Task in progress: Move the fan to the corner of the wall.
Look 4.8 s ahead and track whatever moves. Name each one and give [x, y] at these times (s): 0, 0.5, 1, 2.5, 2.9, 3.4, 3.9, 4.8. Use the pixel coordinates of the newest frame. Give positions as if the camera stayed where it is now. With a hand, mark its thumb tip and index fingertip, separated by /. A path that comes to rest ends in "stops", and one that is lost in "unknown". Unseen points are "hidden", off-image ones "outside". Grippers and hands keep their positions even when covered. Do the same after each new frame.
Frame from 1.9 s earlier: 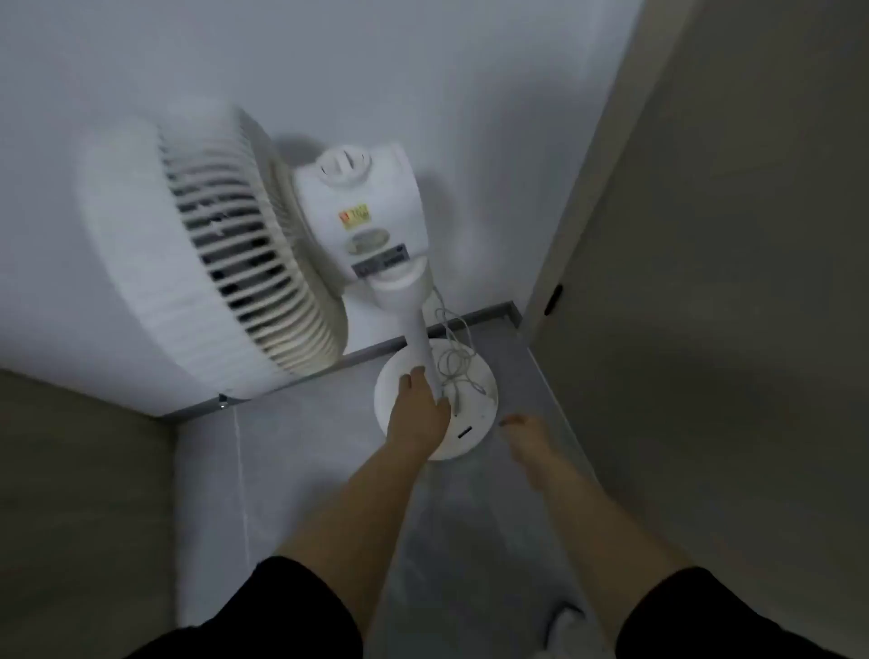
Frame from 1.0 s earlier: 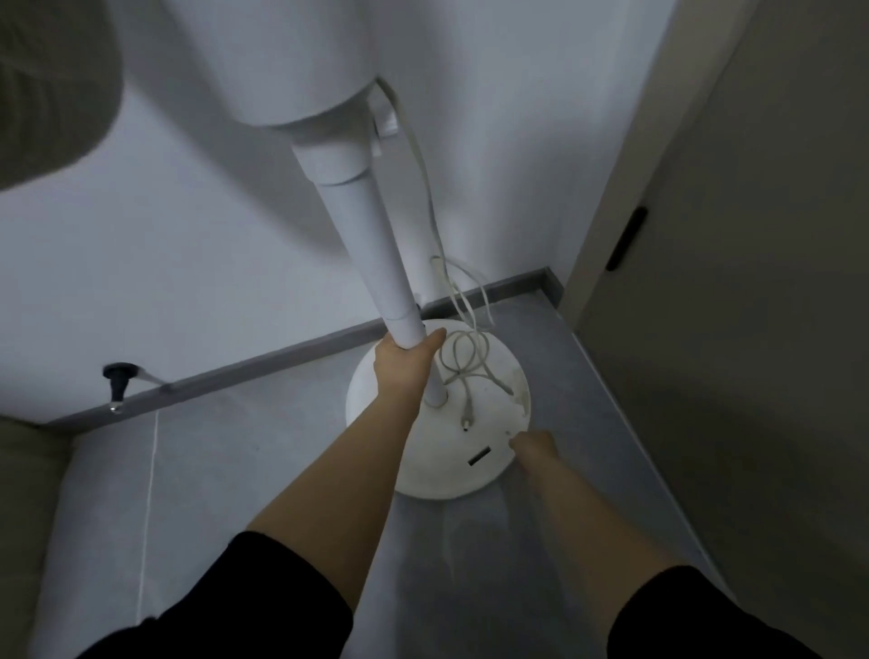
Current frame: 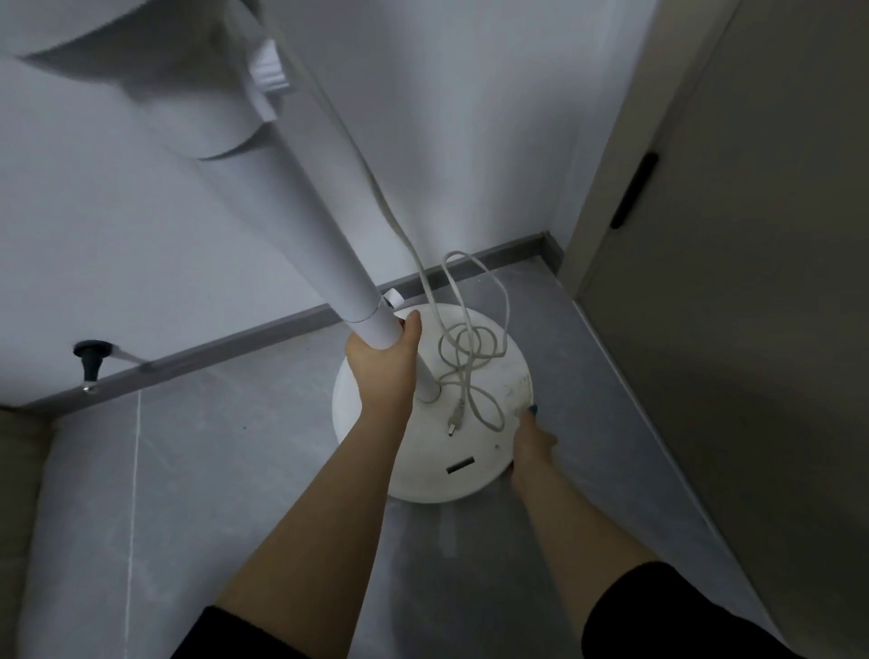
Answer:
white pedestal fan: [333, 265] [303, 271] [255, 337] hidden hidden hidden hidden hidden
fan power cord: [464, 337] [451, 352] [441, 384] hidden hidden hidden hidden hidden
left hand: [415, 315]/[402, 328] [394, 320]/[382, 331] [375, 380]/[363, 385] unknown
right hand: [518, 406]/[523, 427] [530, 410]/[510, 435] [539, 430]/[534, 461] unknown

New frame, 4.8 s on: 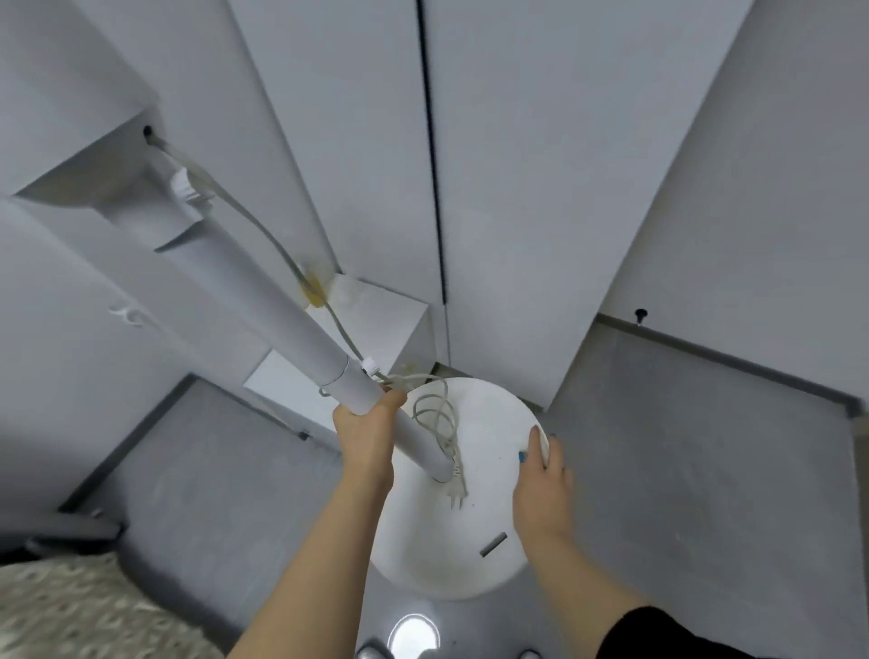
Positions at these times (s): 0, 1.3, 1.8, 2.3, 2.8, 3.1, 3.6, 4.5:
white pedestal fan: [306, 342] outside outside [44, 379] [95, 404] [119, 408] [140, 422] [167, 424]
fan power cord: [432, 408] [87, 385] [81, 395] [119, 398] [160, 411] [174, 420] [192, 427] [206, 427]
left hand: [405, 393]/[391, 393] [24, 365]/[8, 363] [22, 374]/[13, 375] [75, 383]/[63, 384] [130, 404]/[119, 403] [149, 412]/[139, 412] [167, 420]/[159, 420] [191, 424]/[181, 424]
right hand: [525, 503]/[535, 450] [188, 406]/[200, 384] [165, 418]/[180, 400] [190, 415]/[204, 399] [218, 422]/[231, 400] [228, 433]/[240, 411] [241, 433]/[249, 415] [252, 445]/[261, 428]

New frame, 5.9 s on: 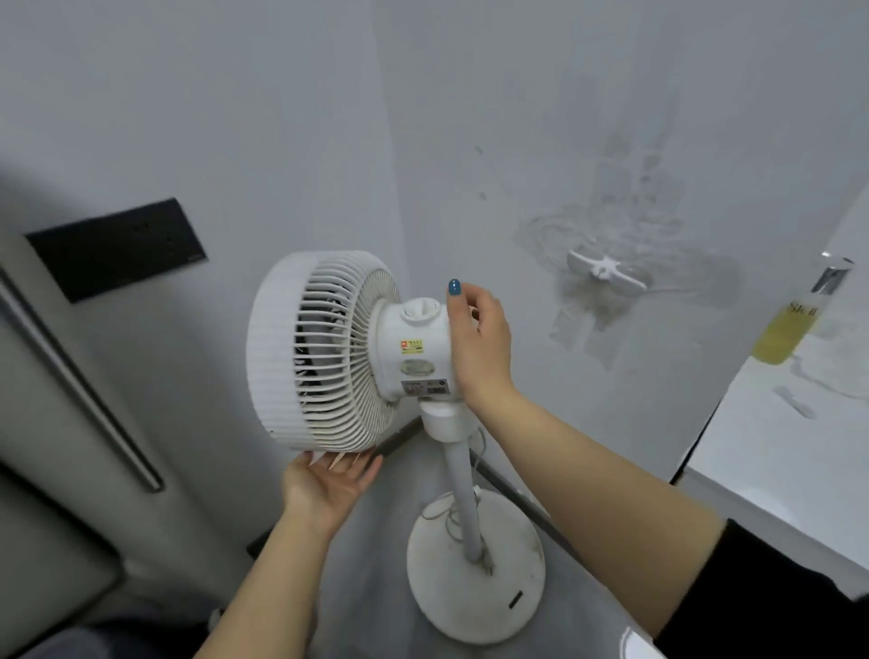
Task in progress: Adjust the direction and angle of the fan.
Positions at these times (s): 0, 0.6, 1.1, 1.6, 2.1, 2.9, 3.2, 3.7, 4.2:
white pedestal fan: [407, 374] [405, 366] [434, 355] [421, 337] [409, 320] [361, 338] [367, 347] [367, 332] [429, 357]
left hand: [315, 446]/[346, 433] [325, 406]/[348, 391] [354, 384]/[388, 405] unknown
right hand: [452, 285]/[448, 291] [480, 296]/[488, 274] [496, 282]/[504, 305] unknown

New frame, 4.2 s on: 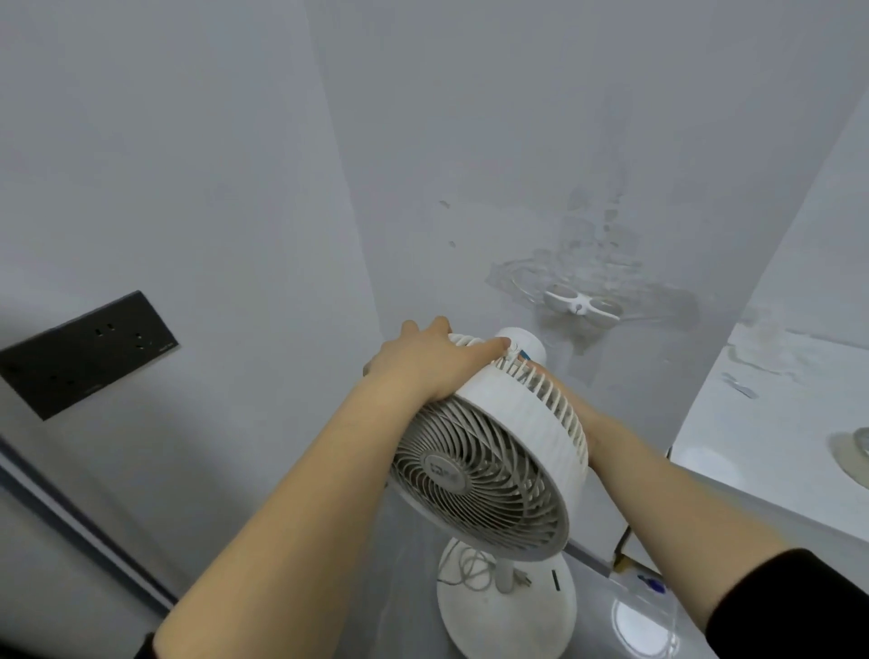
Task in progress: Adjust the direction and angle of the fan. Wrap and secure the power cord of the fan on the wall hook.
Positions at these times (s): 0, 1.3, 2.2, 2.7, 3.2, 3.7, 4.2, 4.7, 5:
white pedestal fan: [496, 455] [744, 477] outside outside stops
fan power cord: [470, 567] [478, 564] [600, 486] [690, 452] [677, 386] [658, 383] [694, 377] [655, 413] [686, 366]
left hand: [509, 339]/[449, 333] [520, 438]/[495, 352] [552, 463]/[530, 367] [578, 432]/[570, 371] [624, 387]/[614, 391] [550, 373]/[553, 364] [678, 371]/[669, 363] [706, 359]/[698, 385] [730, 319]/[732, 353]
right hand: [511, 364]/[485, 378] [532, 466]/[512, 441] [604, 465]/[619, 476] [668, 403]/[680, 428] [775, 406]/[767, 438] [827, 419]/[823, 452] [850, 424]/[845, 461] [799, 440]/[779, 427] [733, 418]/[730, 447]

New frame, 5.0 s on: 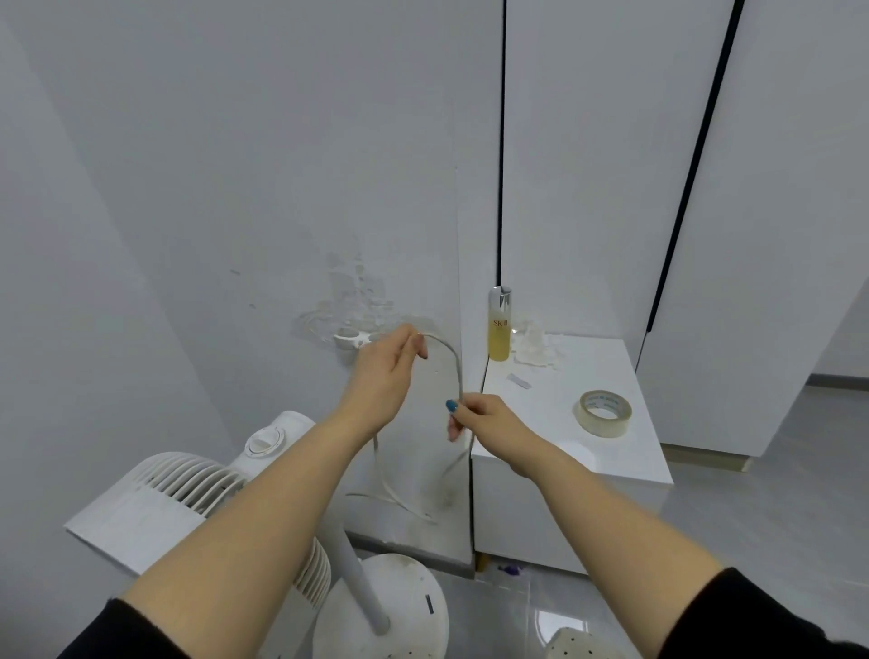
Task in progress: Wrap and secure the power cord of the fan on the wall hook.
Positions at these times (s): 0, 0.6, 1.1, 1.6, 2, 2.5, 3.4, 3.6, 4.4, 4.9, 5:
fan power cord: [458, 374] [469, 385] [430, 392] [505, 422] [490, 408] [487, 451] [465, 413] [456, 415] [402, 365] [362, 327] [365, 327]
left hand: [410, 334]/[419, 357] [435, 393]/[446, 345] [336, 362]/[337, 388] [465, 443]/[477, 416] [397, 406]/[412, 414] [370, 422]/[378, 420] [402, 383]/[383, 408] [386, 345]/[372, 374] [336, 313]/[323, 340] [331, 319]/[322, 340] [317, 318]/[312, 338]
right hand: [448, 403]/[449, 425] [479, 384]/[497, 416] [489, 406]/[509, 434] [499, 367]/[501, 385] [533, 391]/[541, 393] [615, 416]/[600, 428] [521, 420]/[571, 434] [519, 435]/[534, 466] [456, 396]/[444, 420] [395, 329]/[394, 349] [415, 331]/[414, 354]

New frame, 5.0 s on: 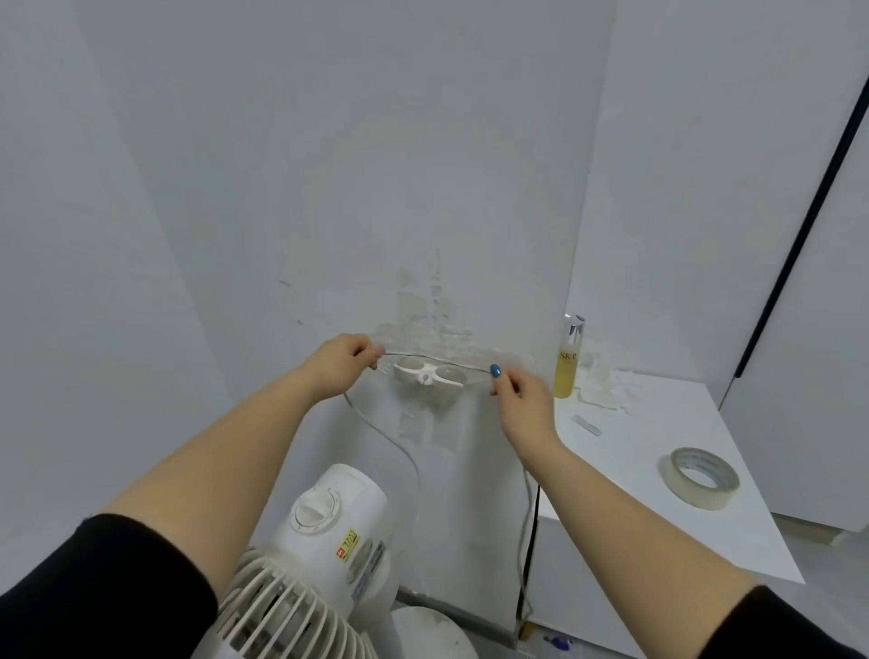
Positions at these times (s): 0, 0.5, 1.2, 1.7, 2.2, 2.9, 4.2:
fan power cord: [437, 360] [457, 369] [428, 367] [431, 370] [414, 388] [404, 395] [421, 381]
left hand: [380, 345]/[373, 369] [394, 357]/[391, 377] [374, 364]/[381, 364] [382, 377]/[390, 371] [383, 384]/[388, 365] [398, 395]/[397, 387] [383, 374]/[383, 374]
right hand: [498, 370]/[495, 399] [538, 392]/[526, 414] [476, 384]/[476, 396] [471, 422]/[463, 423] [430, 421]/[414, 417] [409, 393]/[416, 403] [448, 357]/[452, 369]

